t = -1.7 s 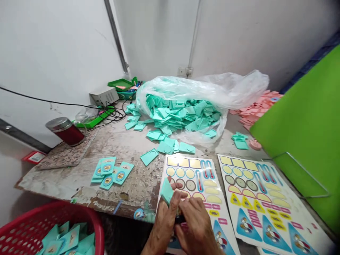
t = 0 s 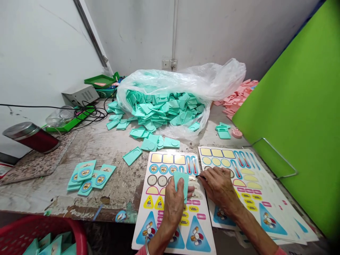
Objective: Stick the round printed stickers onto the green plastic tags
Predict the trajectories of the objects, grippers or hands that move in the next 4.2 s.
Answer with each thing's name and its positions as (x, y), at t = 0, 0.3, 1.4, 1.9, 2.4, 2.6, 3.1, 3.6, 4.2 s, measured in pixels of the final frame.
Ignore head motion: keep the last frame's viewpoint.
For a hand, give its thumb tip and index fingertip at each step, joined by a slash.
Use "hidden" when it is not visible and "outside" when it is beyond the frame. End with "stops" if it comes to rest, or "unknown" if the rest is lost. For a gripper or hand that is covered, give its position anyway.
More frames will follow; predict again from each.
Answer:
black tweezers: (201, 176) (196, 178) (202, 182) (198, 183) (198, 168) (170, 155) (202, 175) (184, 166) (184, 171)
green plastic tag: (181, 186) (181, 185) hidden hidden (167, 190) (159, 190) (171, 197) (165, 182) (166, 182)
right hand: (202, 176)/(202, 179) (197, 177)/(198, 179) (191, 180)/(189, 178) (187, 180)/(186, 178) (187, 169)/(191, 161) (164, 155)/(167, 155) (197, 175)/(198, 175) (182, 166)/(182, 167) (181, 168)/(183, 171)

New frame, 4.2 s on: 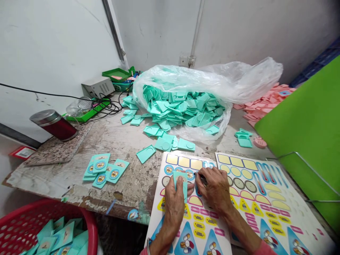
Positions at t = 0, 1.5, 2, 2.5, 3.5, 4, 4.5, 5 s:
black tweezers: (201, 178) (199, 191) (152, 153) (188, 175) (227, 196) (224, 195) (226, 198) (219, 197)
green plastic tag: (181, 186) (179, 187) (134, 174) (132, 177) stops
green plastic tag: (146, 154) (146, 154) (145, 154) (175, 182) (200, 202) (199, 199) (201, 206) (201, 207)
right hand: (198, 173)/(200, 177) (188, 190)/(200, 193) (157, 155)/(149, 147) (183, 189)/(180, 177) (228, 196)/(226, 197) (218, 194)/(223, 197) (213, 195)/(210, 192) (208, 194)/(208, 193)

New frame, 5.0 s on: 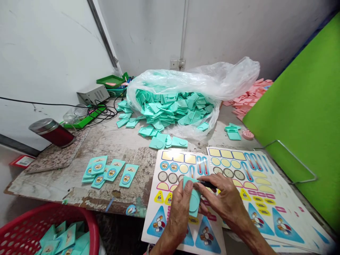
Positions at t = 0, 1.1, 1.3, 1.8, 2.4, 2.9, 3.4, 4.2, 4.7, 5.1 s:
black tweezers: (207, 185) (206, 179) (213, 186) (217, 190) (184, 163) (182, 166) (183, 164) (191, 169) (187, 189) (186, 187)
green plastic tag: (192, 196) (171, 192) (180, 197) (191, 201) (162, 177) (162, 177) (161, 176) (165, 183) (167, 188) (168, 187)
left hand: (194, 190)/(190, 181) (175, 179)/(180, 186) (186, 184)/(190, 190) (195, 187)/(196, 191) (165, 166)/(166, 168) stops
right hand: (197, 183)/(198, 183) (201, 178)/(202, 178) (210, 187)/(210, 186) (214, 190)/(213, 189) (183, 163)/(183, 164) (180, 164)/(181, 167) (181, 163)/(182, 166) (179, 167)/(183, 170) (173, 187)/(176, 177) (173, 186)/(177, 177)

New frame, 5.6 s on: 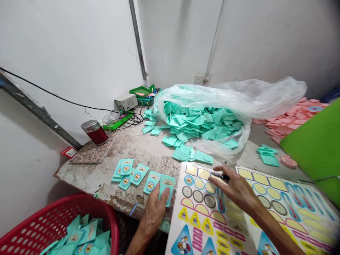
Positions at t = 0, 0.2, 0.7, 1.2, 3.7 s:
black tweezers: (220, 176) (210, 159) (217, 201) (258, 230) (249, 224)
green plastic tag: (167, 190) (160, 180) (150, 183) stops
green plastic tag: (205, 158) (202, 157) (201, 189) (215, 223) (226, 231)
left hand: (171, 188)/(171, 186) (158, 181)/(158, 181) (206, 194)/(206, 192) (223, 211)/(222, 219) (224, 217)/(216, 209)
right hand: (209, 177)/(212, 171) (208, 161)/(208, 156) (205, 202)/(209, 194) (255, 228)/(253, 229) (232, 222)/(234, 215)

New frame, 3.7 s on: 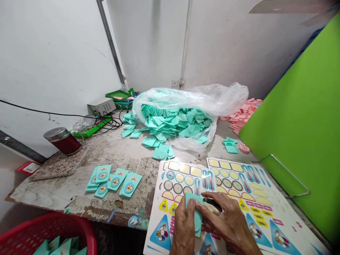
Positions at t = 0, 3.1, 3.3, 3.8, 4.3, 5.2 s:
black tweezers: (211, 202) (178, 174) (169, 151) (178, 156) (223, 223) (260, 204)
green plastic tag: (194, 212) hidden (138, 178) (127, 180) stops
green plastic tag: (160, 154) (160, 154) (160, 154) (167, 154) (165, 207) (187, 213)
printed sticker sheet: (185, 205) (185, 205) (185, 205) (185, 205) (185, 205) (247, 200)
right hand: (199, 203)/(201, 197) (166, 177)/(173, 173) (164, 157)/(168, 154) (169, 159)/(172, 165) (214, 224)/(222, 220) (250, 201)/(252, 197)

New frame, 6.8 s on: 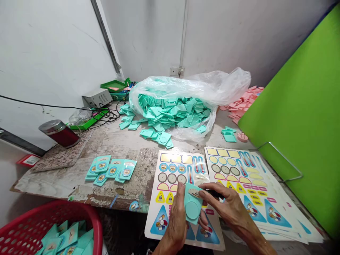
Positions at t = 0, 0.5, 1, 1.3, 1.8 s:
black tweezers: (212, 193) (210, 191) (207, 190) (193, 165) (189, 171)
green plastic tag: hidden (192, 203) (178, 188) (171, 180) hidden
right hand: (201, 191)/(198, 190) (198, 191)/(198, 191) (195, 190)/(200, 186) (191, 165)/(192, 166) (186, 168)/(189, 172)

